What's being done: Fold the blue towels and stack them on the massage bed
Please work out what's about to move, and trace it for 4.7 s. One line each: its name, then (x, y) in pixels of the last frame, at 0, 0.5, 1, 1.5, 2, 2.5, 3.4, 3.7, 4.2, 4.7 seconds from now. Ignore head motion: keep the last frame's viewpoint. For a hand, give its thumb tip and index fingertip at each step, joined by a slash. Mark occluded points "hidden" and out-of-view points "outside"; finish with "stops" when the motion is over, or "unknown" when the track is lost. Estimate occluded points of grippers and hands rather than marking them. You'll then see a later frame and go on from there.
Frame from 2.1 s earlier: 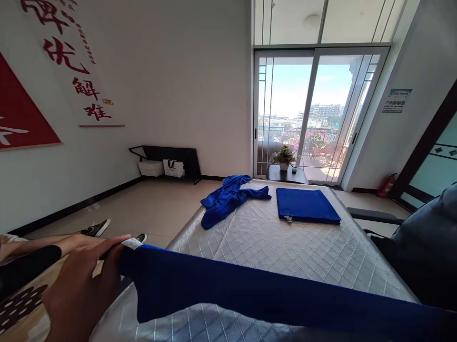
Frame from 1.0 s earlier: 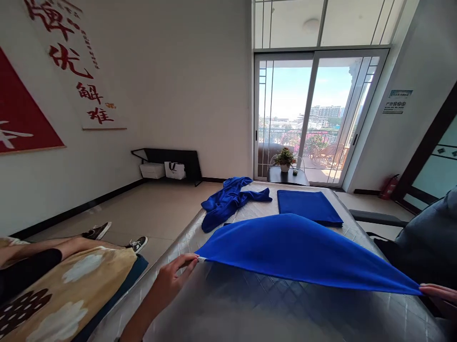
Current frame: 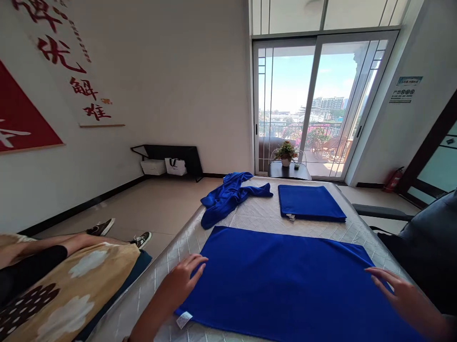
left hand: (205, 266)/(211, 261) (227, 236)/(228, 226) (227, 237)/(226, 226) (226, 237)/(226, 227) (227, 237)/(226, 226) (223, 233)/(222, 227) (226, 236)/(225, 227) stops
right hand: (363, 268)/(356, 262) (341, 258)/(339, 244) (346, 254)/(347, 245) (263, 257)/(261, 244) (352, 255)/(353, 243) (340, 240)/(343, 233) (329, 253)/(336, 241) (347, 256)/(355, 245) (330, 248)/(331, 235) (272, 259)/(272, 243)

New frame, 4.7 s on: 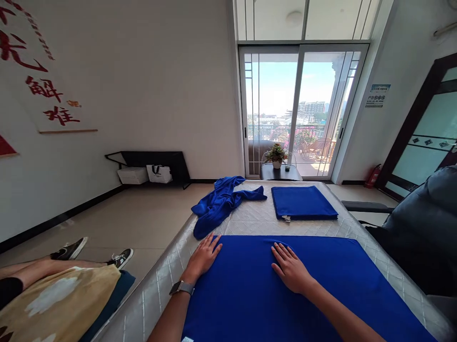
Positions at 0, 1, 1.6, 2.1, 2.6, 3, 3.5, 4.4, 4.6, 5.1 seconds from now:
right hand: (273, 264)/(271, 247) (295, 247)/(296, 236) (321, 249)/(325, 237) (349, 248)/(353, 239) (260, 275)/(265, 254) (324, 284)/(327, 264) (343, 277)/(345, 253) (318, 289)/(322, 265) (373, 305)/(369, 280) (281, 262)/(282, 242)

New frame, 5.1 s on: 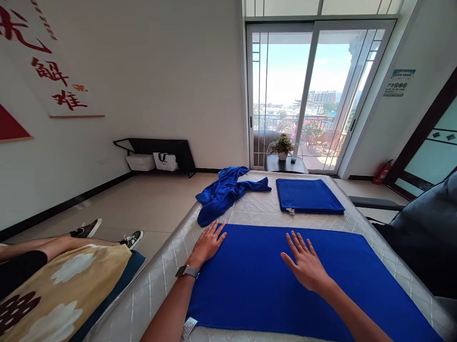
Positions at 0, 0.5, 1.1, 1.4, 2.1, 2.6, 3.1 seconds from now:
right hand: (284, 254)/(286, 234) (294, 238)/(299, 224) (348, 233)/(353, 226) (285, 240)/(284, 226) (351, 240)/(351, 229) (308, 239)/(312, 224) (298, 243)/(304, 227)

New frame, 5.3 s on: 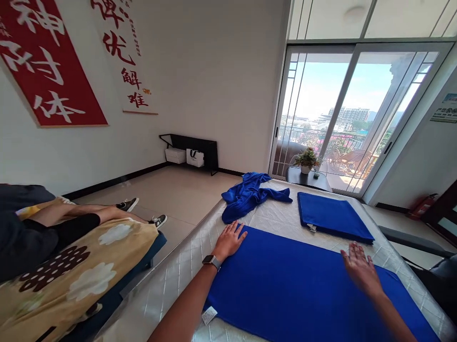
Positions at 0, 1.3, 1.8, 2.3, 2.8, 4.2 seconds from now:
blue towel with white tag: (303, 290) (303, 290) (303, 290) (303, 290) (303, 290) (323, 304)
left hand: (246, 233)/(244, 224) (246, 233)/(245, 222) (246, 233)/(245, 223) (246, 233)/(244, 222) (303, 250)/(299, 245) outside

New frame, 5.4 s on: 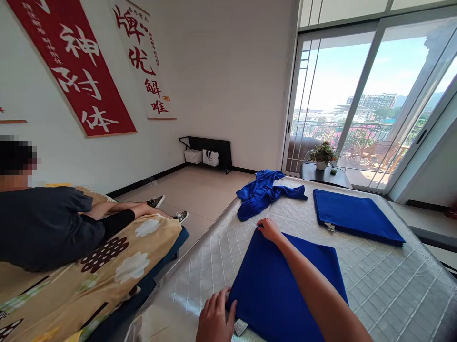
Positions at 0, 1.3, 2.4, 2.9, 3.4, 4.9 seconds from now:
blue towel with white tag: (289, 283) outside hidden (343, 306) outside (332, 287)
left hand: (232, 299)/(233, 290) (322, 264)/(311, 248) unknown
right hand: (258, 227)/(257, 226) outside unknown

